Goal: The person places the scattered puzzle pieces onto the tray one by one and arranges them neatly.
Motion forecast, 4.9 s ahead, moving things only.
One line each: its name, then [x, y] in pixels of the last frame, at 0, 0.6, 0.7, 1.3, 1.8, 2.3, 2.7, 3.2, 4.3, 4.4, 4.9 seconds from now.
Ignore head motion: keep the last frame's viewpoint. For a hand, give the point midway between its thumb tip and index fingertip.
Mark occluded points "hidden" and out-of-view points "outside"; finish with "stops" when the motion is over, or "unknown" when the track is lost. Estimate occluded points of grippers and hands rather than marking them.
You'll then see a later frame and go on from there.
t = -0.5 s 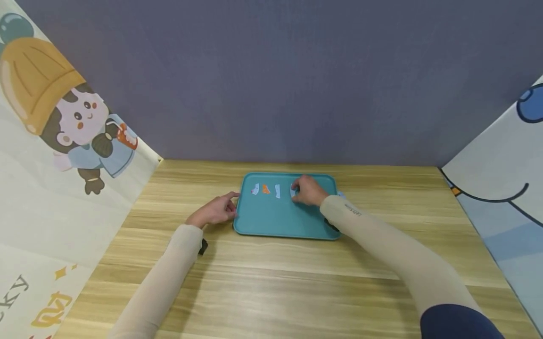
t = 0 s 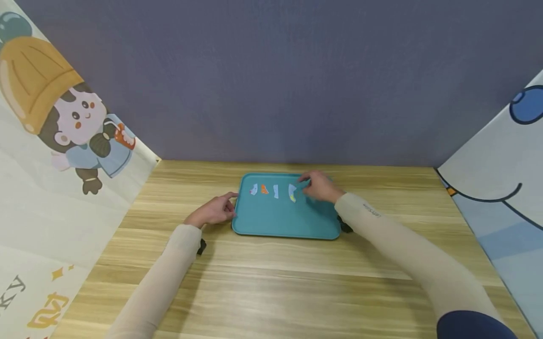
wide blue and yellow patterned puzzle piece: hidden [342, 206] [342, 206] [342, 206] [342, 206] [343, 205] [343, 206] [344, 205] [347, 203] [347, 203] [344, 191]
right hand: [305, 186] [328, 187] [332, 187] [349, 197] [348, 207] [346, 203] [345, 201] [348, 199] [346, 204] [346, 205] [346, 196]

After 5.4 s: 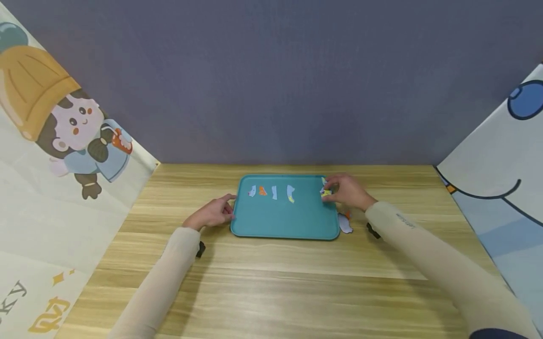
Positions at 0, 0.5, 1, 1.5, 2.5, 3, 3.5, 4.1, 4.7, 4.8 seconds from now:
wide blue and yellow patterned puzzle piece: [325, 189] [312, 192] stops
right hand: [326, 196] [313, 196] [310, 197] [310, 196] [329, 191] [346, 202] [349, 210] [354, 207] stops

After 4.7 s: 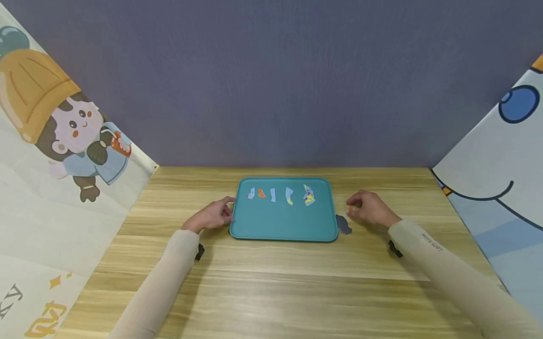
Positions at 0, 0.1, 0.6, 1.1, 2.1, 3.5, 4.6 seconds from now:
orange triangular puzzle piece: [350, 209] [350, 215] [351, 225] [354, 222] [352, 219] [343, 206] [284, 211]
right hand: [352, 210] [353, 209] [352, 218] [358, 219] [356, 215] [344, 205] [284, 213]

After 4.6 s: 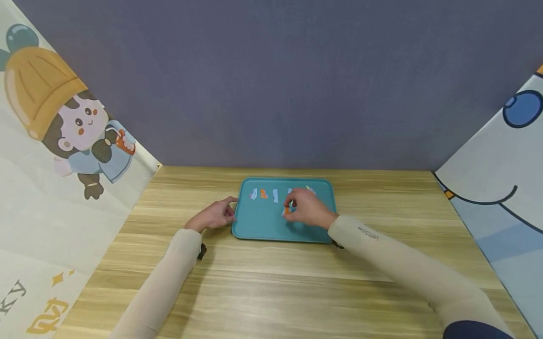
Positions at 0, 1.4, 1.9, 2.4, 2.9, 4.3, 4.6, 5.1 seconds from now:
orange triangular puzzle piece: [287, 212] [260, 218] stops
red and green puzzle piece with dark back: [346, 226] [346, 226] [346, 226] hidden hidden [346, 225] [347, 222] [351, 209]
right hand: [287, 214] [259, 222] [272, 212] [293, 208] [314, 213] [346, 227] [348, 225] [350, 211]

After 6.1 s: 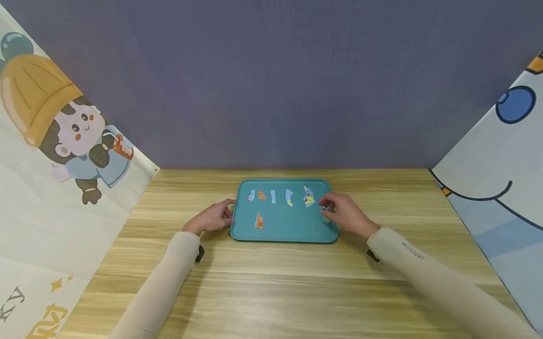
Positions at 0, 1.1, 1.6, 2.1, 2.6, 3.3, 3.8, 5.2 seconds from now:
red and green puzzle piece with dark back: [325, 214] [305, 223] [280, 224] [283, 226] [284, 227] [275, 224] stops
right hand: [323, 210] [305, 218] [278, 224] [287, 228] [285, 231] [281, 219] [307, 211] [343, 224]

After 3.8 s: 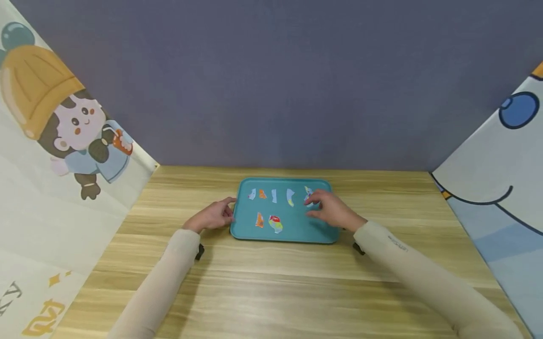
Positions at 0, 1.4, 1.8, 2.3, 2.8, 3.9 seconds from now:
narrow puzzle piece with black back: hidden [342, 222] [343, 220] [346, 207] [331, 209] [300, 221]
right hand: [308, 212] [344, 225] [345, 223] [348, 210] [334, 213] [300, 225]

